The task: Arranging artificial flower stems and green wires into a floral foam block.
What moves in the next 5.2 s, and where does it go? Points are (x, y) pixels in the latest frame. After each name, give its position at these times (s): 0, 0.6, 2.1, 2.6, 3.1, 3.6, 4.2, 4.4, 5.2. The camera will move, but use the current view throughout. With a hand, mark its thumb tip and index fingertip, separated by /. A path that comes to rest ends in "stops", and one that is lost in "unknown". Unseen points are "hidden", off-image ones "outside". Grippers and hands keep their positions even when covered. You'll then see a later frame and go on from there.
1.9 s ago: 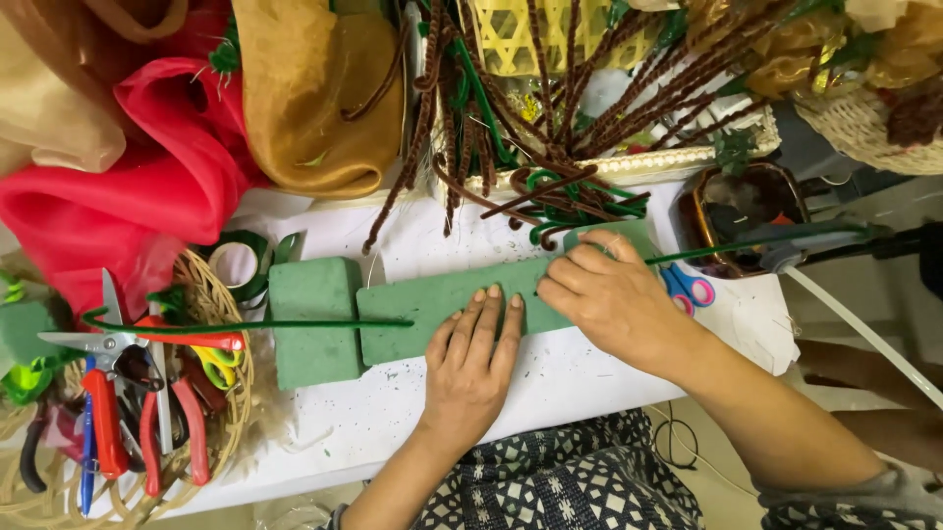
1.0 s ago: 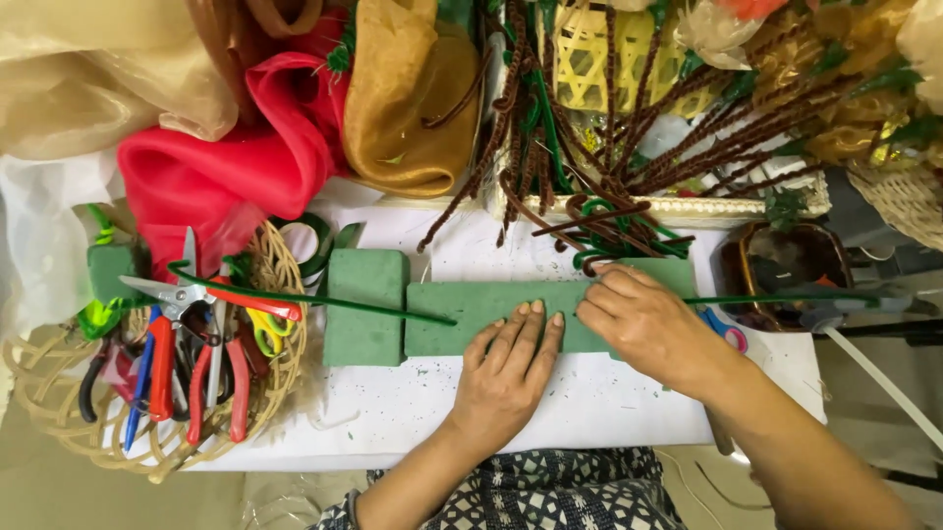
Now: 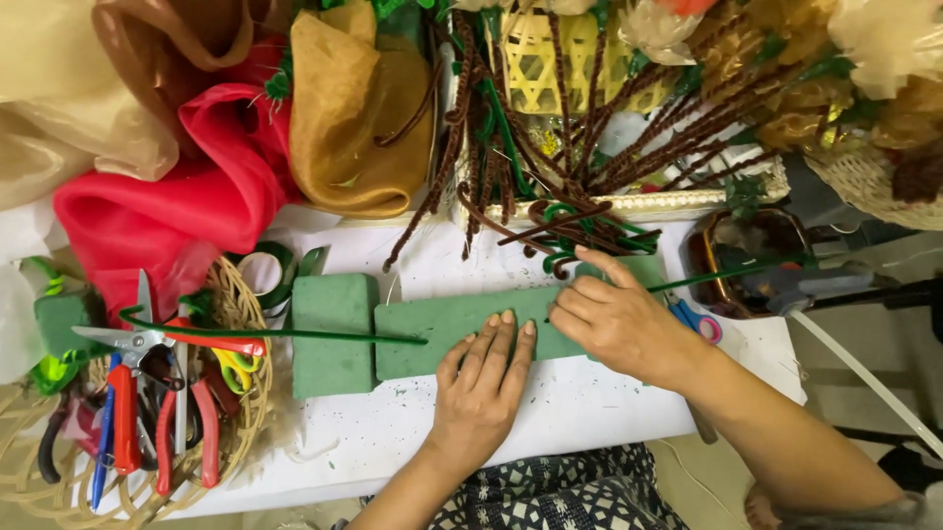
green hooked pipe-cleaner stem: (685, 283) (696, 283) (702, 303) (702, 299) (694, 266) (689, 268) stops
left hand: (514, 357)/(531, 327) (515, 356)/(532, 326) (512, 362)/(540, 317) (519, 359)/(547, 320) stops
right hand: (562, 302)/(565, 317) (586, 298)/(568, 306) (590, 295)/(565, 306) (586, 299)/(565, 301) (579, 297)/(572, 313) (603, 310)/(601, 300) (635, 311)/(648, 268) (625, 304)/(644, 258) (623, 305)/(648, 251)

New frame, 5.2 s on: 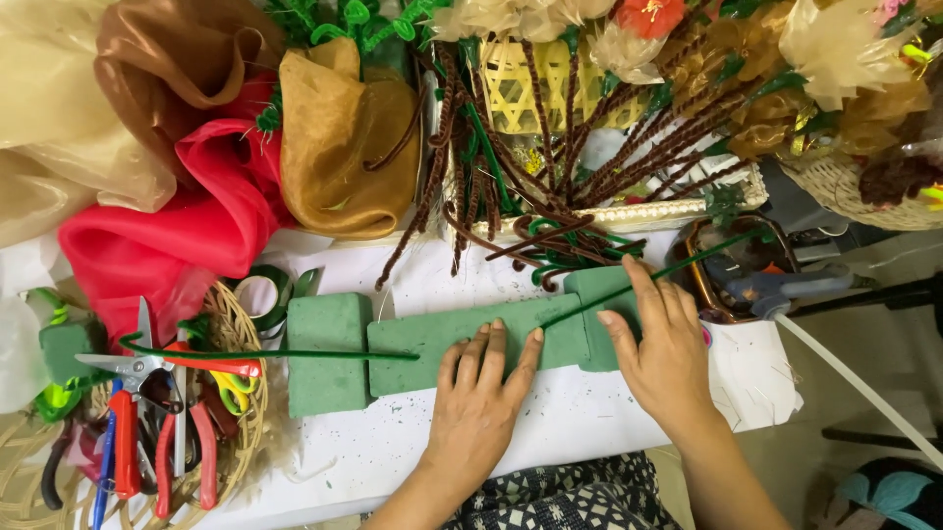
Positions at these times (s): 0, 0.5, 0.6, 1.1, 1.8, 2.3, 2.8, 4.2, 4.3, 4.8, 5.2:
left hand: (504, 370)/(537, 334) (496, 373)/(522, 332) (495, 375)/(521, 332) (486, 391)/(476, 358) (451, 402)/(413, 361) (446, 397)/(414, 358) (467, 401)/(440, 365) (467, 394)/(441, 358) (465, 393)/(441, 358) stops
right hand: (608, 317)/(630, 262) (632, 314)/(658, 271) (630, 301)/(647, 263) (598, 234)/(600, 203) (544, 207)/(487, 177) (513, 166)/(488, 148) (478, 171)/(484, 141) (457, 134)/(452, 132) (479, 119)/(466, 127) (487, 128)/(476, 126) (464, 136)/(469, 113)

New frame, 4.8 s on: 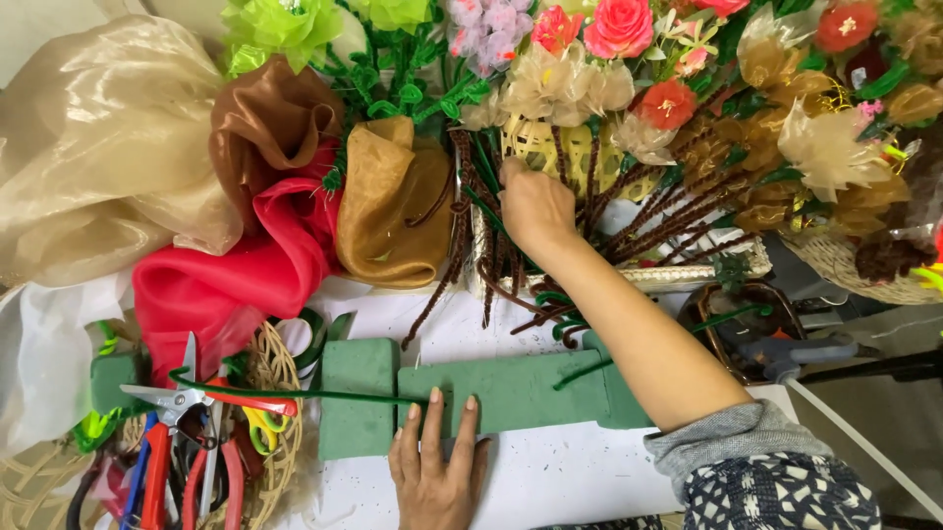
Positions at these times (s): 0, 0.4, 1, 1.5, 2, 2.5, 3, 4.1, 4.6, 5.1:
green hooked pipe-cleaner stem: hidden hidden hidden (513, 214) (513, 214) (513, 214) (508, 197) (531, 242) (544, 247) (629, 327)
beige fabric flower with brown stem: (542, 84) (546, 83) (558, 93) (679, 87) (655, 118) (522, 179) stops
left hand: (489, 438)/(473, 403) (490, 435)/(473, 402) (489, 436)/(473, 402) (488, 435)/(474, 403) (488, 434)/(474, 402) (489, 435)/(474, 402) (490, 434)/(473, 401) (499, 454)/(484, 423) (527, 412)/(530, 390) (496, 411)/(507, 396)
right hand: (520, 192)/(511, 190) (500, 198)/(505, 178) (536, 183)/(531, 179) (622, 177)/(614, 176) (622, 205)/(630, 218) (518, 198)/(523, 201) (508, 190)/(509, 184) (554, 275)/(546, 277) (529, 305)/(531, 307) (589, 345)/(550, 324)

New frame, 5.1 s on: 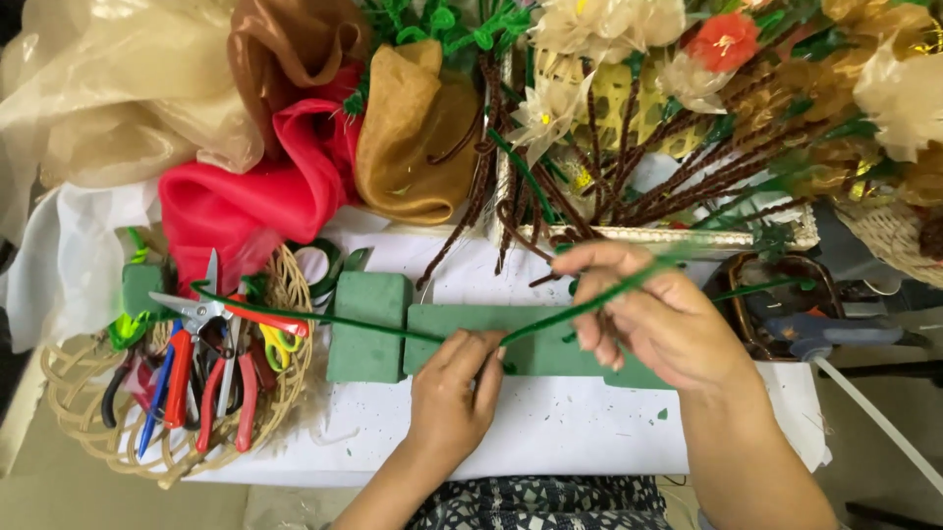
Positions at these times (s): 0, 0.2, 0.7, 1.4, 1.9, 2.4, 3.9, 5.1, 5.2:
green hooked pipe-cleaner stem: (321, 318) (321, 318) (321, 318) (323, 315) (310, 298) (298, 302) (291, 314) (294, 320) (296, 324)
green hooked pipe-cleaner stem: (641, 275) (632, 379) (454, 348) (453, 291) (454, 292) (441, 292) (459, 301) stops
left hand: (495, 352)/(508, 339) (466, 333)/(480, 312) (379, 303)/(383, 281) (278, 302)/(194, 277) (317, 313)/(301, 290) (395, 331)/(397, 321) (405, 333)/(410, 337) (398, 339)/(402, 332) (385, 340)/(390, 335)
right hand: (596, 291)/(557, 266) (655, 319)/(576, 362) (535, 385)/(518, 378) (511, 319)/(500, 309) (510, 318)/(500, 311) (499, 314)/(487, 303) (441, 342)/(446, 352) (448, 346)/(445, 342) (457, 344)/(450, 338)

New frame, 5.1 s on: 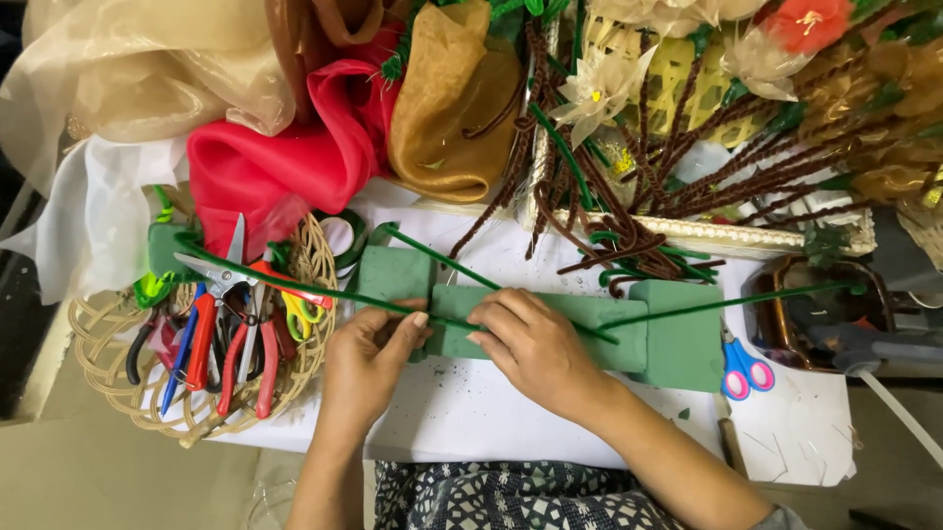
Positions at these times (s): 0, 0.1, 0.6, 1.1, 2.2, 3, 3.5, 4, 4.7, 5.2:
green hooked pipe-cleaner stem: (317, 290) (319, 294) (343, 304) (362, 296) (364, 291) (343, 235) (331, 246) (348, 227) (337, 246) (332, 253)
left hand: (421, 318)/(425, 310) (408, 317)/(412, 312) (396, 342)/(399, 344) (400, 331)/(385, 288) (422, 330)/(427, 294) (452, 312)/(445, 319) (441, 307)/(438, 318) (438, 306)/(436, 325) (439, 313)/(443, 321) (437, 315)/(443, 319)
right hand: (474, 329)/(471, 324) (484, 328)/(477, 321) (556, 327)/(563, 303) (547, 325)/(553, 307) (456, 320)/(464, 322) (463, 323)/(462, 318) (468, 326)/(471, 330) stops

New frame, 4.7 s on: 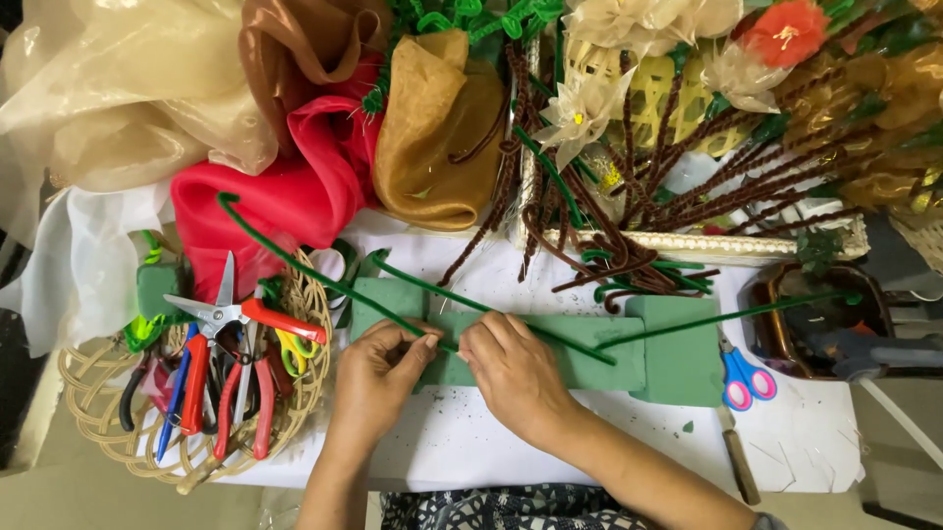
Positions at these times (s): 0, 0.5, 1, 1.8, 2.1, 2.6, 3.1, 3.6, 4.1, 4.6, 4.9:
green hooked pipe-cleaner stem: (327, 281) (322, 289) (324, 313) (342, 310) stops
green hooked pipe-cleaner stem: (483, 308) (483, 308) (478, 307) (463, 278) (463, 236) (383, 316) (382, 317) (365, 312) (356, 315) (337, 320) (331, 317)
left hand: (434, 341)/(439, 348) (432, 343)/(438, 347) (407, 343)/(411, 345) (398, 357)/(395, 348) (398, 358)/(390, 340) (403, 353)/(400, 327) (400, 346)/(401, 329) (407, 330)/(414, 338) (401, 331)/(407, 333) (392, 335)/(396, 334) (393, 334)/(396, 337)
right hand: (468, 345)/(470, 356) (464, 347)/(467, 356) (533, 344)/(536, 320) (556, 347)/(556, 343) (525, 338)/(518, 323) (503, 346)/(496, 332) (486, 346)/(478, 334) (470, 353)/(463, 335) (504, 359)/(503, 342) (506, 353)/(504, 352) (497, 354)/(496, 354)

